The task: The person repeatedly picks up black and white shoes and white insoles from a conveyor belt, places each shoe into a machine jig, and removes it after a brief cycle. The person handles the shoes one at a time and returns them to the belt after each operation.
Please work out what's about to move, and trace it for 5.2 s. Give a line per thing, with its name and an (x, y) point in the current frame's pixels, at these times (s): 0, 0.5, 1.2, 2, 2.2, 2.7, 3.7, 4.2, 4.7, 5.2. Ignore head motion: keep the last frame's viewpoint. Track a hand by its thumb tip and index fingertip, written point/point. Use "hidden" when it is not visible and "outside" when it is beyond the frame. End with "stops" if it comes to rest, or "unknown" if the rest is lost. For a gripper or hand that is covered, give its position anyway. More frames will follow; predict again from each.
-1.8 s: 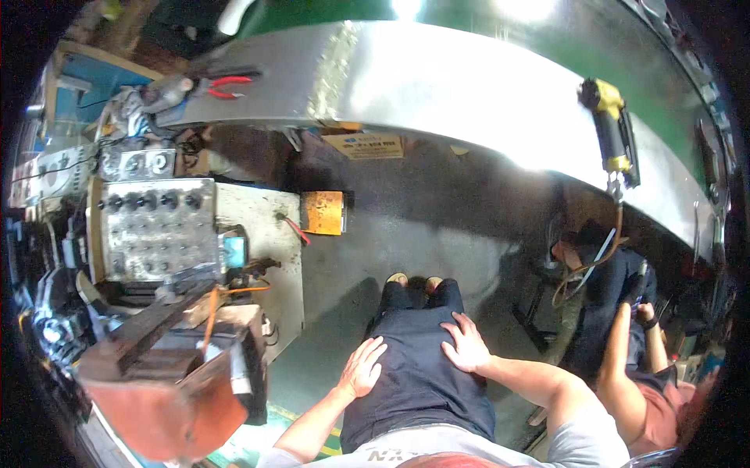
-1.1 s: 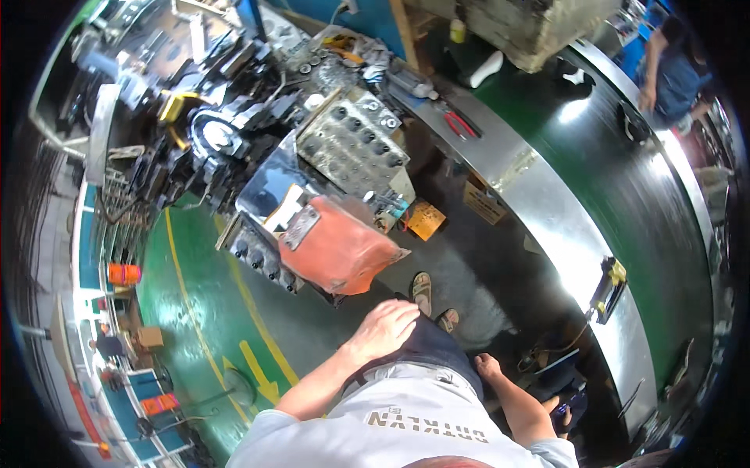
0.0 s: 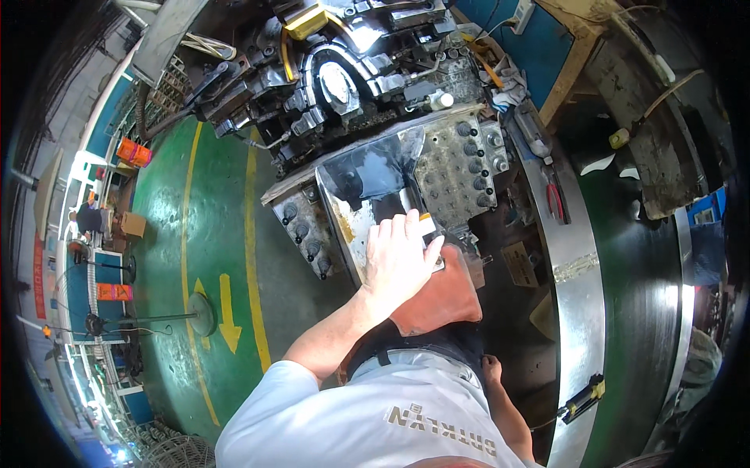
black and white shoe upper: (653, 213) (653, 213) (653, 213) (653, 213) (653, 213) (653, 213) (635, 274) (627, 327) (646, 305) (618, 283)
green shoe last with white insole: hidden hidden hidden (635, 176) (635, 176) (635, 176) (637, 217) (611, 264) (599, 281) (592, 283)
left hand: (436, 241)/(414, 212) (428, 242)/(412, 216) (418, 230)/(396, 215) (579, 288)/(576, 282) (596, 279)/(592, 277) (616, 198)/(610, 185) (618, 230)/(609, 211) (584, 277)/(578, 255) (566, 297)/(573, 272) (621, 278)/(625, 278)
right hand: (484, 357)/(484, 356) (477, 369)/(477, 373) (496, 362)/(495, 362) (568, 328)/(565, 324) (579, 344)/(582, 336) (604, 327)/(608, 321) (625, 291)/(628, 284) (625, 318)/(623, 322) (663, 308)/(659, 303) (634, 309)/(619, 293)

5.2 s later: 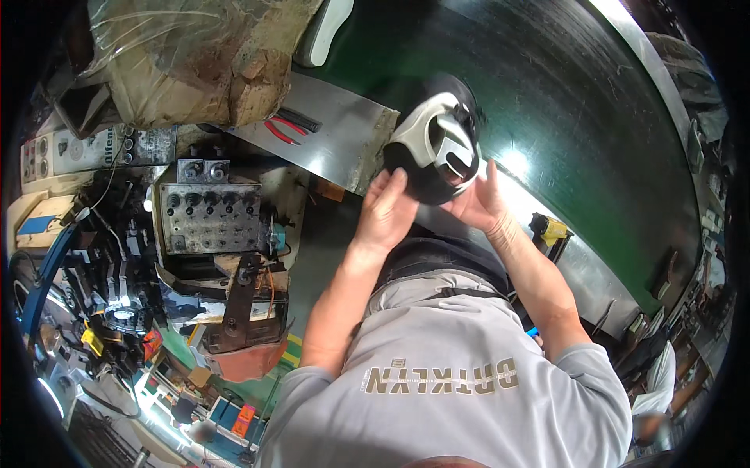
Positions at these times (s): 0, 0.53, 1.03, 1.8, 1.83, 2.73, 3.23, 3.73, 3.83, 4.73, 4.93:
black and white shoe upper: (434, 143) (402, 172) (409, 156) (338, 251) (325, 259) (154, 351) (138, 326) (137, 327) (138, 326) (141, 317) (141, 321)
green shoe last with white insole: (403, 166) (395, 178) (387, 188) (352, 331) (340, 338) (171, 393) (151, 360) (150, 359) (152, 359) (159, 348) (158, 351)
left hand: (398, 170)/(412, 155) (368, 214)/(363, 192) (378, 213)/(375, 189) (306, 248)/(325, 252) (293, 257)/(312, 261) (157, 355)/(155, 343) (141, 330)/(141, 321) (140, 329)/(139, 320) (141, 328)/(140, 318) (150, 319)/(147, 311) (153, 322)/(152, 307)
right hand: (496, 158)/(448, 155) (441, 128)/(437, 131) (448, 103)/(442, 103) (309, 155)/(316, 162) (289, 162)/(297, 169) (135, 317)/(144, 323) (127, 295)/(131, 299) (126, 295)/(130, 298) (127, 294)/(132, 298) (138, 281)/(139, 284) (135, 288)/(140, 292)

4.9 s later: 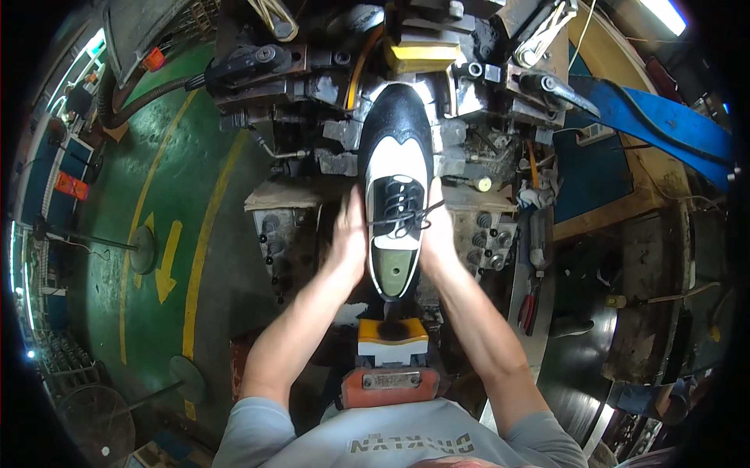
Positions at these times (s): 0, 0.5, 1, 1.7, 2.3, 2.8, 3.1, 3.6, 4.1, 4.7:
black and white shoe upper: (396, 190) (401, 189) (399, 194) (399, 194) (399, 194) (399, 194) (400, 196) (407, 199) stops
green shoe last with white insole: (395, 269) (400, 271) (399, 270) (399, 270) (399, 270) (399, 270) (367, 216) (373, 220) (370, 218) (365, 214)
left hand: (353, 188)/(379, 188) (351, 211)/(380, 207) (330, 264)/(352, 270) (334, 300)/(351, 305) (298, 280)/(320, 284) (345, 250)/(328, 222) (392, 217)/(326, 173) (408, 227)/(346, 180) stops
right hand: (439, 180)/(415, 176) (442, 190)/(413, 190) (484, 278)/(482, 278) (464, 321)/(465, 317) (439, 349)/(439, 345) (456, 384)/(454, 381) (465, 387)/(465, 383) (460, 388)/(459, 382) unknown

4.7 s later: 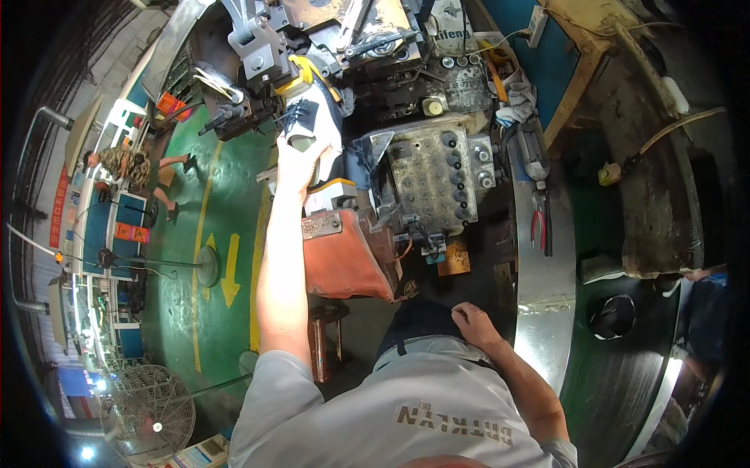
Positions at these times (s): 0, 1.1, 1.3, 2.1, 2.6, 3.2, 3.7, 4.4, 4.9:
black and white shoe upper: (311, 123) (348, 211) (443, 236) (595, 388) (588, 401) stops
green shoe last with white insole: (301, 144) (355, 211) (450, 235) (592, 376) (586, 378) (586, 378) hidden hidden hidden
black and white shoe upper: (612, 317) (612, 317) (612, 317) (612, 317) (612, 317) (541, 302) (521, 294) (537, 344) (539, 337)
green shoe last with white insole: (602, 268) (602, 268) (602, 268) (602, 268) (602, 268) (602, 268) (601, 290) (559, 337) (556, 337)
left hand: (329, 143)/(290, 130) (316, 259)/(383, 215) (414, 285)/(457, 250) (530, 340)/(533, 331) (550, 332)/(551, 327) (579, 323)/(581, 315) (557, 322)/(555, 315) (567, 311)/(571, 317) (555, 307)/(559, 309)
right hand: (455, 315)/(456, 311) (474, 304)/(473, 297) (481, 317)/(492, 278) (591, 394)/(588, 387) (580, 356)/(577, 352) (620, 309)/(607, 320) (618, 283)/(620, 288) (608, 367)/(611, 357) (622, 374)/(616, 355)

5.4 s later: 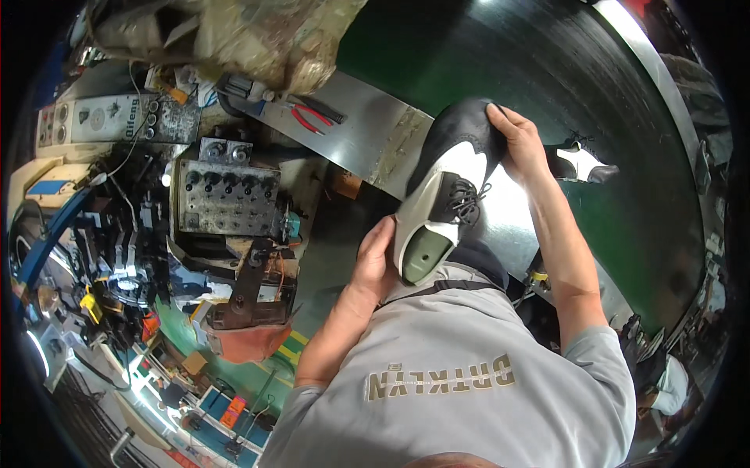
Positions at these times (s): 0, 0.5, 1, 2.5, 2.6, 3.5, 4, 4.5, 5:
black and white shoe upper: (451, 187) (348, 236) (200, 297) (149, 282) (148, 282) (147, 287) (143, 295) stops
green shoe last with white insole: (425, 253) (345, 323) (212, 371) (161, 319) (161, 319) (160, 321) (156, 327) stops
left hand: (388, 219)/(406, 213) (289, 251)/(304, 263) (174, 333)/(179, 320) (146, 300)/(146, 289) (146, 300)/(146, 289) (154, 301)/(157, 284) (161, 306)/(161, 287) (188, 311)/(193, 300) (218, 315)/(227, 305)
right hand: (490, 109)/(478, 109) (282, 161)/(287, 171) (140, 268)/(149, 270) (139, 259)/(141, 265) (139, 258)/(142, 265) (140, 260)/(148, 262) (146, 267)/(152, 276) (258, 167)/(264, 166) (266, 185)/(273, 181)

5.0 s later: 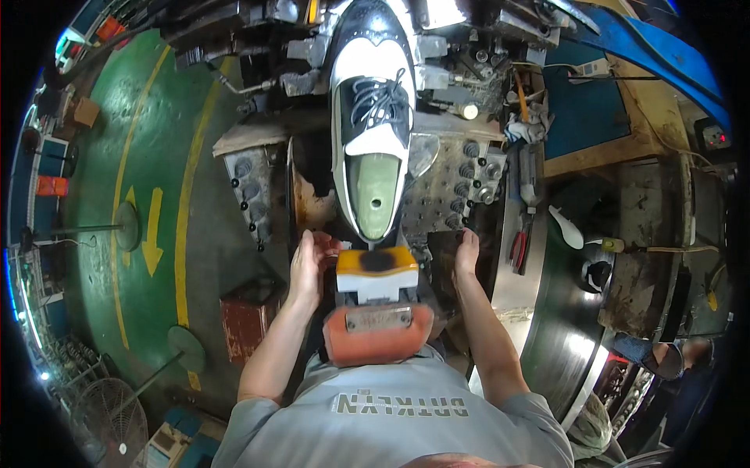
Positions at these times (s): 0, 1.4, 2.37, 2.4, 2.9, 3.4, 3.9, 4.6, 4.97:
black and white shoe upper: (373, 111) (373, 111) (367, 110) (368, 111) (362, 106) (357, 105) (371, 120) (496, 316) (528, 313)
green shoe last with white insole: (374, 192) (374, 192) (340, 141) (340, 142) (335, 138) (332, 136) (336, 165) (487, 300) (484, 323)
left hand: (305, 231)/(327, 238) (305, 171)/(294, 140) (381, 151)/(311, 106) (384, 153)/(314, 107) (381, 154)/(305, 107) (374, 153)/(301, 106) (376, 168)/(327, 126) (432, 363)/(487, 309) (501, 336)/(493, 306)
right hand: (469, 231)/(462, 227) (447, 323)/(444, 320) (444, 336)/(441, 331) (444, 336)/(442, 331) (441, 335)/(438, 332) (442, 334)/(438, 329) (445, 333)/(441, 329) (480, 338)/(474, 330) (510, 346)/(514, 313)

